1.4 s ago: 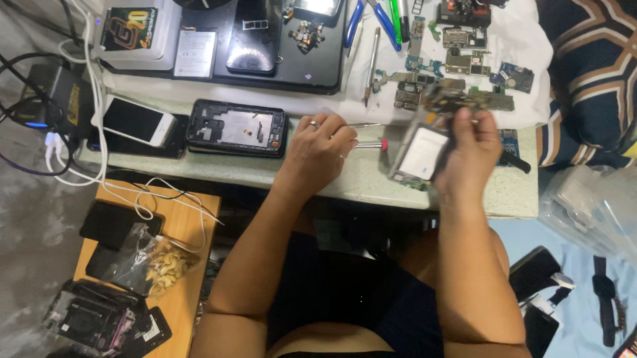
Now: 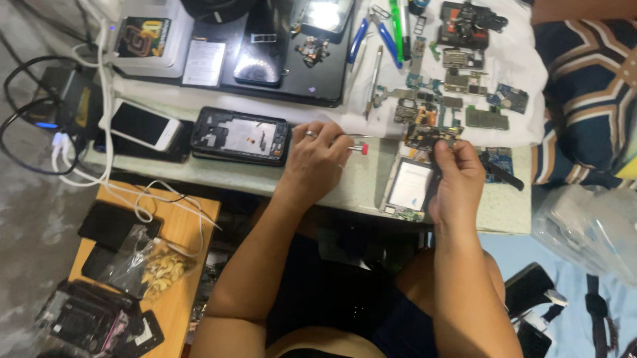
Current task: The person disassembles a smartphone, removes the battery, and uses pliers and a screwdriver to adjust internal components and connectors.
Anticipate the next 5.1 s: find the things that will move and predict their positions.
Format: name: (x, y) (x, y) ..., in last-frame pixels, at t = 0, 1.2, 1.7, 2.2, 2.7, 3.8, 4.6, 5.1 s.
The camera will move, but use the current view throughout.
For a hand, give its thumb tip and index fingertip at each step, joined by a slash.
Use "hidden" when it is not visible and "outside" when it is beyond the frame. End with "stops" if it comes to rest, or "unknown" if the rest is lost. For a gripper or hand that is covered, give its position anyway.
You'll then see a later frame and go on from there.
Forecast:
blue-handled cutting pliers: (374, 32) (374, 32) (374, 32) (374, 32) (392, 28) (360, 149) (389, 151) (394, 148)
red-capped precision screwdriver: (351, 148) hidden hidden hidden (373, 85) stops
left hand: (348, 153)/(348, 147) (381, 47)/(385, 46) (375, 16)/(375, 18) (387, 11)/(384, 12) (390, 0)/outside (367, 179)/(377, 163) (400, 159)/(371, 162) (405, 157)/(376, 166)
right hand: (442, 144)/(444, 150) (439, 143)/(439, 143) (437, 142)/(437, 146) (434, 145)/(434, 146) (438, 144)/(437, 149) (444, 139)/(439, 141) stops

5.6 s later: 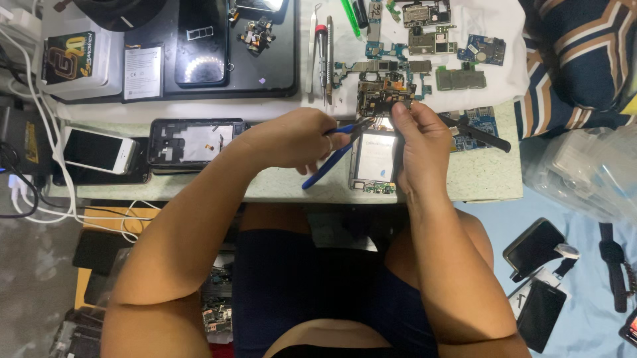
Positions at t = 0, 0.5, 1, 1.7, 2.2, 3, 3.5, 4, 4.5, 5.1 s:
blue-handled cutting pliers: (340, 144) (333, 151) (353, 166) (325, 153) (336, 145) stops
left hand: (347, 140)/(329, 156) (333, 147)/(343, 151) (347, 165)/(368, 169) (334, 166)/(339, 167) (345, 154)/(341, 160) (333, 145)/(339, 154) (334, 150)/(330, 160) (335, 150)/(328, 165) (335, 149)/(327, 168) (339, 143)/(329, 161)

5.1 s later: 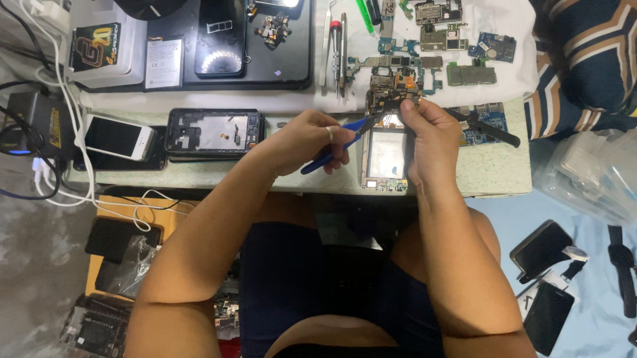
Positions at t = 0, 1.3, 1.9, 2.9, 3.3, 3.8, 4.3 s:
blue-handled cutting pliers: (344, 138) (346, 140) (337, 114) (347, 127) (339, 152) (352, 154) (349, 144)
left hand: (352, 134)/(341, 152) (351, 126)/(342, 136) (339, 126)/(337, 130) (338, 133)/(343, 154) (331, 147)/(330, 168) (350, 151)/(344, 173) (354, 139)/(333, 163)

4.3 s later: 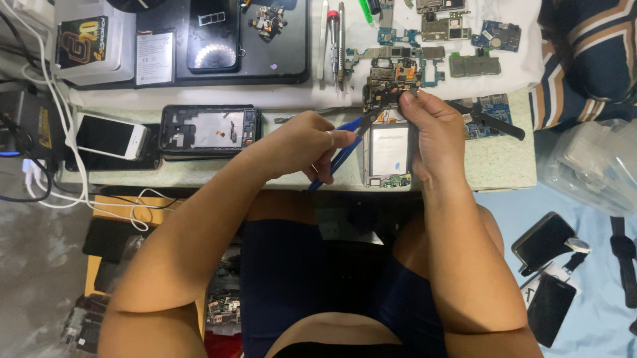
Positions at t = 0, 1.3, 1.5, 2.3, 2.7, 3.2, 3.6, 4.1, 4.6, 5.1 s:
left hand: (352, 135)/(330, 160) (349, 135)/(329, 157) (349, 131)/(329, 153) (355, 133)/(337, 161) (354, 135)/(335, 165) (353, 138)/(334, 164) (353, 138)/(333, 163) (353, 132)/(336, 158) (354, 130)/(340, 156) (353, 132)/(342, 151)

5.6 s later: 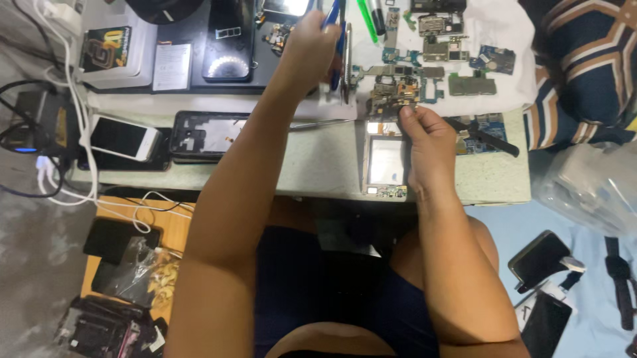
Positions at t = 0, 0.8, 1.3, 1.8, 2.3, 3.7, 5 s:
dark phone motherboard: (394, 107) (389, 110) (394, 115) (395, 114) (388, 118) (360, 115) (373, 119)
blue-handled cutting pliers: (336, 35) (350, 22) (343, 14) stops
left hand: (332, 23)/(335, 30) outside (484, 216)/(511, 198) (497, 268)/(529, 266) (365, 114)/(356, 91) (330, 114)/(334, 107) (343, 111)/(344, 101)
right hand: (405, 109)/(401, 110) (416, 112)/(404, 107) (421, 114)/(410, 111) (420, 115)/(409, 111) (410, 117)/(399, 114) (407, 117)/(395, 118) (393, 127)/(391, 123)

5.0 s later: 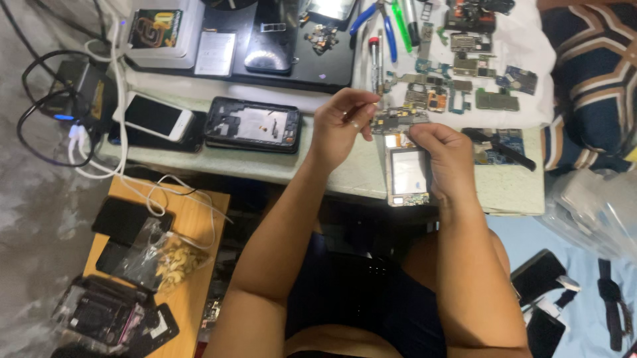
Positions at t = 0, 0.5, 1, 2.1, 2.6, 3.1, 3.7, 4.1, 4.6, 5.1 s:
opened phone chassis with white battery: (408, 164) (402, 168) (408, 194) (416, 136) (403, 127) (402, 124) (401, 126) (403, 124) (406, 132) (498, 114)
dark phone motherboard: (400, 121) (420, 87) (538, 48) (523, 56) stops
left hand: (371, 111)/(374, 102) (394, 76)/(394, 70) (516, 28)/(529, 26) (389, 157)/(391, 133) (377, 144)/(380, 123) (374, 141)/(381, 123) (376, 139)/(381, 121) (374, 140)/(380, 122) (374, 139)/(381, 124) (361, 104)/(368, 95)
right hand: (414, 132)/(412, 128) (409, 133)/(401, 133) (403, 147)/(401, 146) (438, 130)/(464, 115) (419, 123)/(416, 117) (420, 129)/(415, 110) (421, 129)/(412, 110) (422, 129)/(417, 109) (408, 142)/(411, 120) (493, 123)/(496, 104)

